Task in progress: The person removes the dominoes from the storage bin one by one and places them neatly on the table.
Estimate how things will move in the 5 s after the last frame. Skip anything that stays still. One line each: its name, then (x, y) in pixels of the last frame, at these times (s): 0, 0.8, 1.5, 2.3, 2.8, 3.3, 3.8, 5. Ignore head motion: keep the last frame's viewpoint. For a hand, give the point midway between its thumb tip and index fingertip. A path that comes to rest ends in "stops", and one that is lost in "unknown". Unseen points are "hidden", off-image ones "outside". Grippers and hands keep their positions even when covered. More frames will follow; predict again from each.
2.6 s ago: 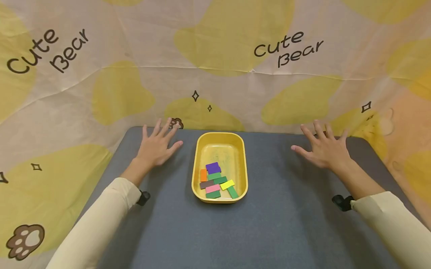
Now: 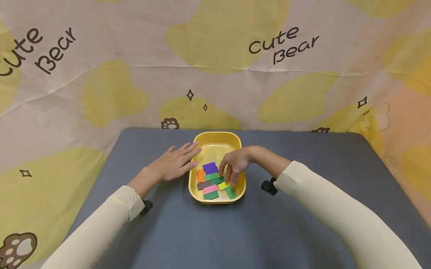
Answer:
green domino: (230, 193) (230, 193) (230, 194) (230, 194) (230, 187) (232, 158) (245, 142) (258, 145)
right hand: (223, 182) (223, 185) (220, 187) (226, 189) (229, 180) (233, 155) (246, 140) (261, 142)

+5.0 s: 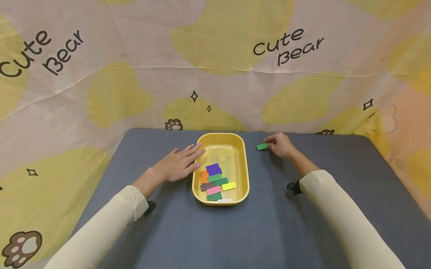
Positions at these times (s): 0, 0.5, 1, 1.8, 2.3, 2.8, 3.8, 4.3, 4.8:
purple domino: (213, 167) (213, 167) (213, 167) (213, 167) (213, 167) (213, 167) (213, 167) (209, 168) (204, 169)
right hand: (264, 143) (264, 144) (265, 145) (265, 143) (248, 129) (224, 141) (210, 159) (210, 164) (206, 166)

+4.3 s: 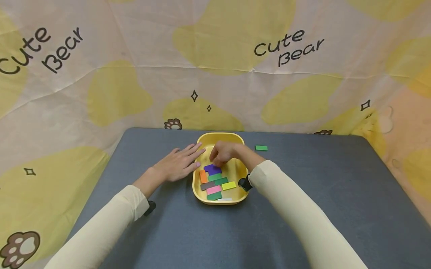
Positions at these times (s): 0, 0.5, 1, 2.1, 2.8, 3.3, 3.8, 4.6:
purple domino: (209, 167) (205, 168) (204, 169) (220, 152) (254, 138) (270, 141) (277, 147) (277, 148)
right hand: (210, 163) (207, 166) (206, 167) (221, 150) (255, 135) (271, 139) (279, 145) (280, 147)

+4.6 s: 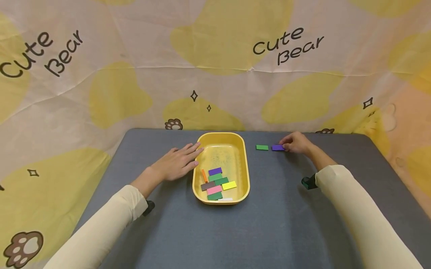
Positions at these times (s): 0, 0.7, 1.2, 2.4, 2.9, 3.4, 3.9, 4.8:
right hand: (280, 146) (279, 146) (279, 146) (234, 137) (213, 151) (205, 163) (201, 171) (196, 175)

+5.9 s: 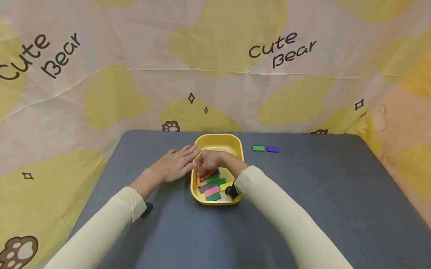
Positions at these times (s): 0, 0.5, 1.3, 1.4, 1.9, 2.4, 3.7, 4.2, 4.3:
orange domino: (199, 181) (205, 175) (222, 147) (226, 143) (245, 142) (254, 148) (259, 154) stops
right hand: (194, 176) (199, 169) (223, 145) (227, 143) (248, 143) (256, 148) (262, 155) stops

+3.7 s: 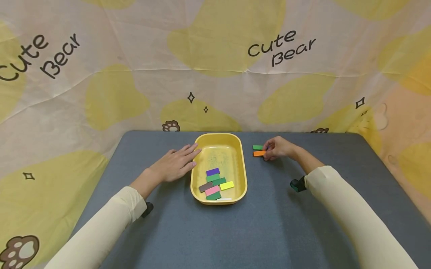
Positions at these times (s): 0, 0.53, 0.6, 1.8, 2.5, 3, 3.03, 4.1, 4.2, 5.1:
purple domino: (213, 172) (213, 172) (213, 172) (213, 172) (213, 172) (209, 172) (209, 173) (199, 167) (199, 167) (197, 162)
right hand: (262, 155) (262, 154) (262, 154) (228, 140) (215, 159) (209, 168) (208, 168) (201, 172) (200, 171) (194, 171)

